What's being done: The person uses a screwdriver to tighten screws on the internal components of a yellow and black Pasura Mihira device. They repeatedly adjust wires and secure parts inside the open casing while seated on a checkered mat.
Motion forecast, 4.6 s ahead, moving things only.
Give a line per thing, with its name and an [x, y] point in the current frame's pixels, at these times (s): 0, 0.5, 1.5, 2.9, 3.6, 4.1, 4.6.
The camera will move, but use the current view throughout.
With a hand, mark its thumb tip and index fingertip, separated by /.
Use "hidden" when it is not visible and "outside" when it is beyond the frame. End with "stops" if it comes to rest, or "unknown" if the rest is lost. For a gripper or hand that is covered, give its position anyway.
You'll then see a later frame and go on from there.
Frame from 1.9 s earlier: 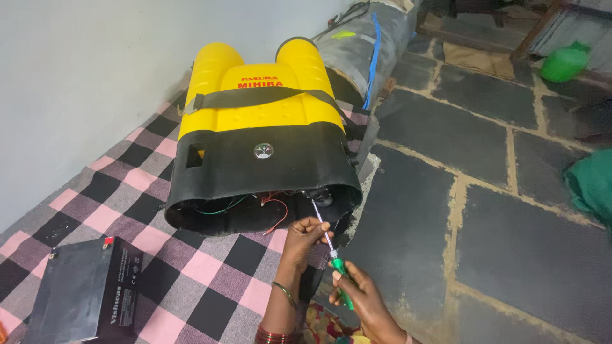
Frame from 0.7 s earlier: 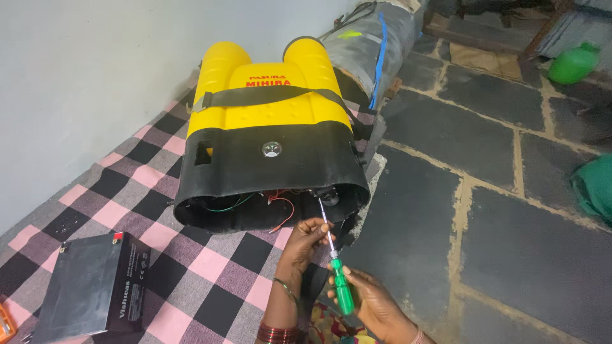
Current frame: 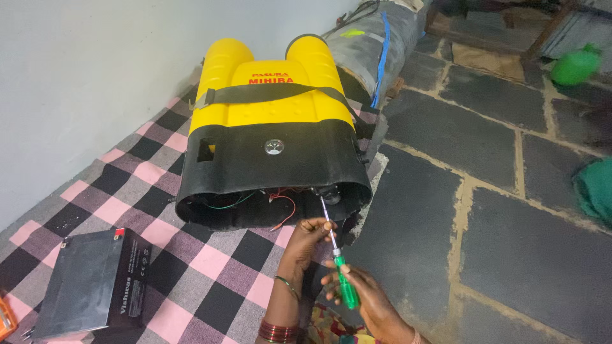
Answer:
green-handled screwdriver: [338, 255] [335, 255] [339, 255] [336, 254] [339, 253] [345, 248] [349, 249]
left hand: [331, 226]/[335, 227] [328, 225]/[337, 224] [331, 233]/[337, 233] [327, 230]/[336, 228] [332, 228]/[335, 230] [337, 228]/[340, 226] [316, 205]/[303, 188]
right hand: [347, 270]/[329, 268] [345, 272]/[325, 265] [349, 264]/[326, 264] [349, 267]/[331, 264] [350, 265]/[336, 266] [345, 269]/[347, 256] [350, 266]/[354, 243]

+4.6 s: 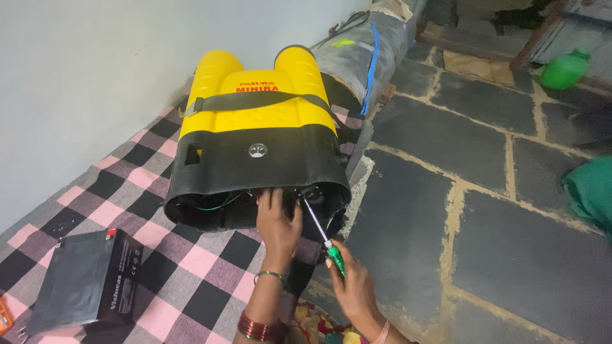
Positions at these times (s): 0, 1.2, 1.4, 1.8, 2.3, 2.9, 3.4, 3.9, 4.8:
left hand: [297, 202]/[283, 187] [297, 210]/[295, 187] [299, 208]/[296, 186] [302, 216]/[292, 203] [322, 225]/[326, 234] [317, 206]/[285, 187] [321, 200]/[299, 186] stops
right hand: [329, 261]/[334, 239] [333, 261]/[331, 244] [337, 255]/[324, 251] [336, 251]/[328, 253] [325, 268]/[334, 245] [333, 262]/[323, 258] [330, 262]/[336, 243] [334, 258]/[324, 249] [331, 258]/[336, 244]

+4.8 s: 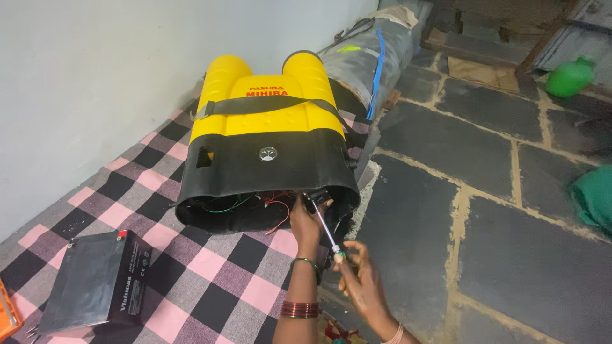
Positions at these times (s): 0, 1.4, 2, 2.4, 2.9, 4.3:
right hand: [339, 260]/[344, 246] [338, 254]/[335, 246] [346, 251]/[331, 247] [333, 261]/[336, 249] [339, 257]/[327, 252] [344, 251]/[330, 251]

